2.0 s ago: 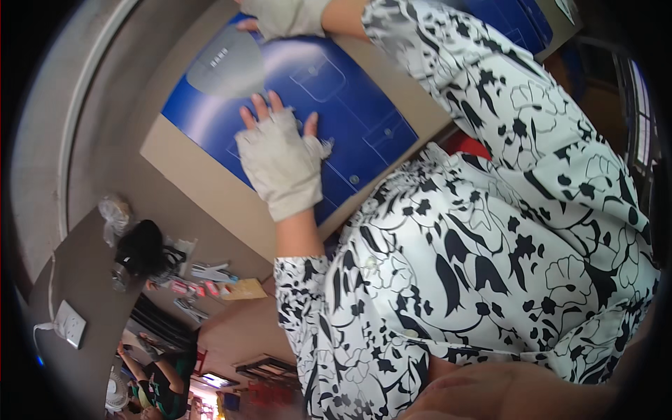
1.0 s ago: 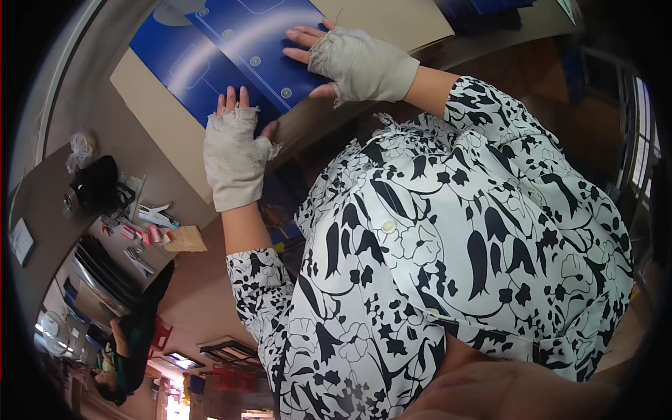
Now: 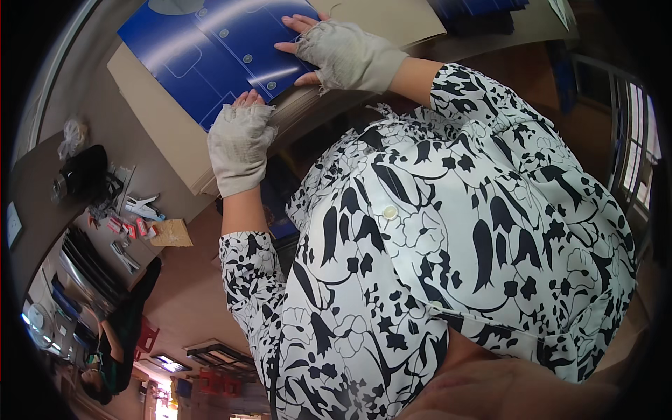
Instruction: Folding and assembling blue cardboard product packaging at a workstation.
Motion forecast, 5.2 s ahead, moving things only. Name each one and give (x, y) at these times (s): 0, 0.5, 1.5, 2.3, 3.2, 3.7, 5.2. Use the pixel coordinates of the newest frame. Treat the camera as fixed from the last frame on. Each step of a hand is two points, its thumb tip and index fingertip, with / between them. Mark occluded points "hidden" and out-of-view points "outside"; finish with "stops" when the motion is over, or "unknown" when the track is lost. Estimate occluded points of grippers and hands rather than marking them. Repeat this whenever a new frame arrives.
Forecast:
blue shirt-print cardboard sheet: (226, 47) (229, 41) (230, 40) (228, 41) (232, 41) (222, 37) (288, 17)
left hand: (266, 126)/(261, 100) (269, 130)/(261, 105) (241, 112)/(216, 88) (169, 33)/(153, 13) (247, 140)/(220, 115) (234, 56)/(226, 34) (311, 104)/(287, 58)
right hand: (298, 78)/(280, 41) (299, 84)/(278, 52) (277, 111)/(247, 87) (305, 152)/(273, 126) (275, 103)/(243, 81) (257, 74)/(235, 50) (340, 91)/(337, 48)

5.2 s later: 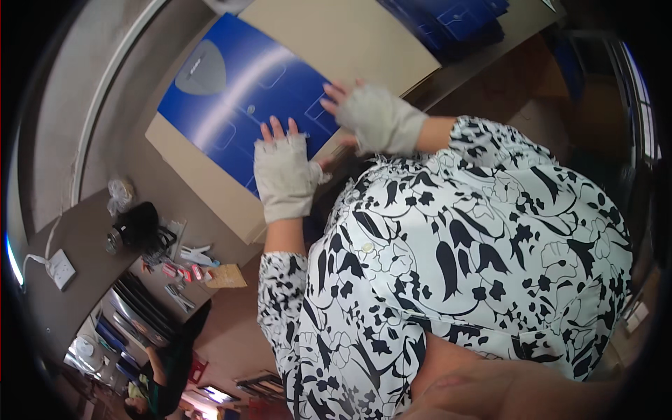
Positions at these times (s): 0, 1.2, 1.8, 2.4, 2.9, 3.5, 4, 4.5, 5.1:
blue shirt-print cardboard sheet: (249, 105) outside outside (429, 17) stops
blue shirt-print cardboard sheet: (336, 52) (336, 52) (255, 92) (250, 94) (259, 107) (275, 99) (278, 92) (277, 86) (275, 87)
left hand: (321, 156)/(288, 120) (293, 144)/(271, 122) (227, 194)/(199, 190) (197, 208)/(180, 217) (203, 211)/(188, 212) (242, 129)/(193, 112) (263, 116)/(230, 96) (271, 138)/(239, 125) (270, 142)/(236, 129)
right hand: (342, 138)/(329, 100) outside outside (294, 92)/(298, 70) (276, 111)/(270, 81) (280, 104)/(273, 76) (274, 115)/(281, 107) (286, 116)/(291, 117) (281, 119)/(287, 115)

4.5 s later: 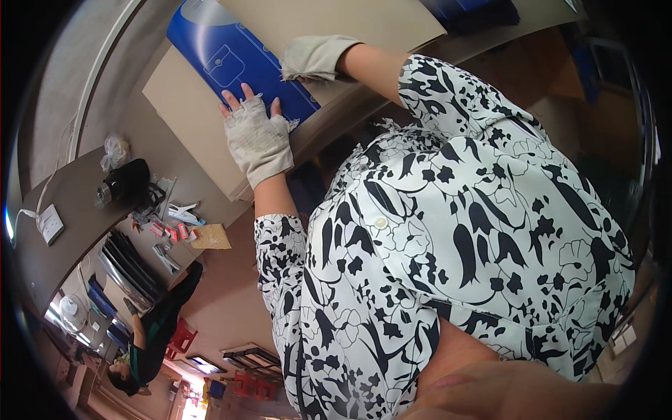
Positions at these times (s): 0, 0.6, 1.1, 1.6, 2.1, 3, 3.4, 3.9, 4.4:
blue shirt-print cardboard sheet: (289, 47) (286, 48) (282, 52) (302, 75) (320, 95) (286, 50) (276, 51) (275, 61) (274, 56)
left hand: (276, 99)/(243, 82) (274, 104)/(240, 87) (273, 108)/(239, 89) (216, 71)/(185, 71) (170, 36)/(137, 38) (218, 104)/(195, 110) (200, 110)/(191, 113) (220, 119)/(188, 119) (276, 113)/(238, 95)
right hand: (294, 79)/(298, 80) (288, 82)/(294, 78) (283, 110)/(264, 84) (307, 142)/(283, 107) unknown

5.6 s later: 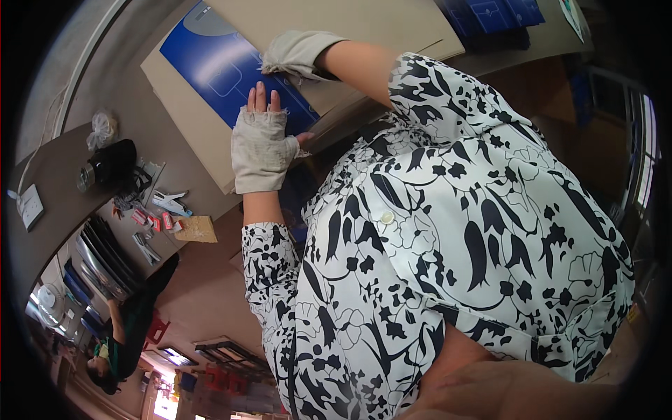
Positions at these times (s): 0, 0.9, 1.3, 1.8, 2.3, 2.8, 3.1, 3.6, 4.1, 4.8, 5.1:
blue shirt-print cardboard sheet: (289, 52) (290, 52) (295, 58) (320, 83) (299, 69) (299, 42) (291, 43) (283, 53) (253, 59) stops
left hand: (307, 137)/(273, 86) (303, 129)/(287, 98) (248, 101)/(227, 87) (194, 40)/(175, 35) (245, 89)/(209, 77) (240, 78)/(206, 77) (238, 86)/(199, 87) (238, 89)/(210, 86) (239, 79)/(211, 76) (261, 73)/(237, 52) (254, 70)/(224, 55)
right hand: (263, 59)/(267, 63) (275, 99)/(265, 79) (284, 124)/(267, 88) (308, 153)/(290, 112) (289, 120)/(271, 84) (297, 111)/(280, 77) (386, 18)/(402, 16) (362, 37)/(359, 3) (283, 87)/(266, 54) (296, 98)/(279, 68) (297, 101)/(279, 73)

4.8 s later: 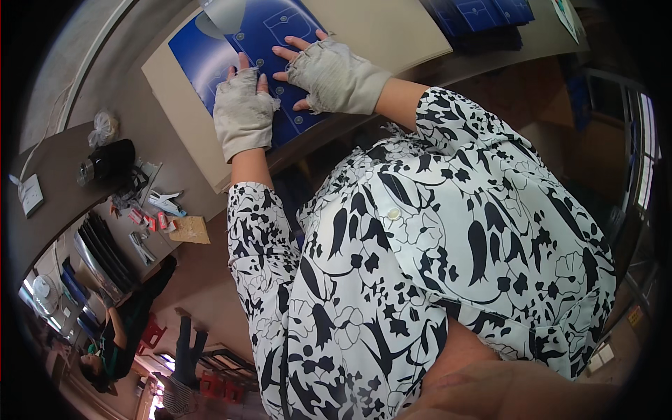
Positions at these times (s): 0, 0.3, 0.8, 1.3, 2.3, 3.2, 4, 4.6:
blue shirt-print cardboard sheet: (258, 63) (258, 67) (258, 69) (256, 67) (304, 47) (273, 49) (309, 56) (278, 47)
left hand: (264, 78)/(240, 55) (256, 74)/(226, 58) (257, 76)/(241, 58) (277, 90)/(269, 66) (328, 95)/(306, 61) (293, 89)/(272, 65) (326, 109)/(308, 77) (306, 105)/(286, 76)
right hand: (298, 104)/(282, 74) (299, 107)/(282, 78) (298, 110)/(283, 85) (300, 112)/(284, 85) outside (338, 108)/(323, 78) outside (322, 109)/(308, 71)

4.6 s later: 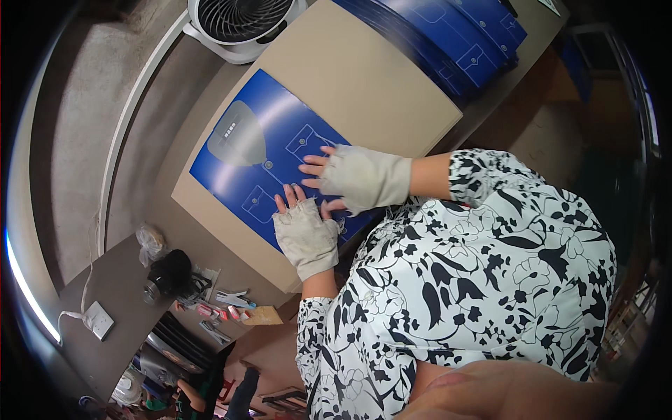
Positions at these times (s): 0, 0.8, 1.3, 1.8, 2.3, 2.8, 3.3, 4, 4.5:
blue shirt-print cardboard sheet: (278, 168) (287, 180) (273, 185) (269, 189) (274, 181) (275, 178) (279, 178) (280, 177) (272, 170)
left hand: (322, 206)/(296, 188) (322, 203)/(294, 185) (274, 213)/(248, 205) (313, 244)/(266, 232) (319, 232)/(276, 222) (320, 230)/(275, 220) (320, 232)/(276, 221) (316, 235)/(276, 220) (311, 231)/(282, 213)
right hand: (330, 208)/(308, 180) (253, 128)/(234, 100) (380, 201)/(361, 174) (342, 196)/(306, 159) (349, 187)/(307, 157) (340, 201)/(311, 197) (340, 204)/(317, 196) (340, 203)/(316, 196) (348, 182)/(320, 156)

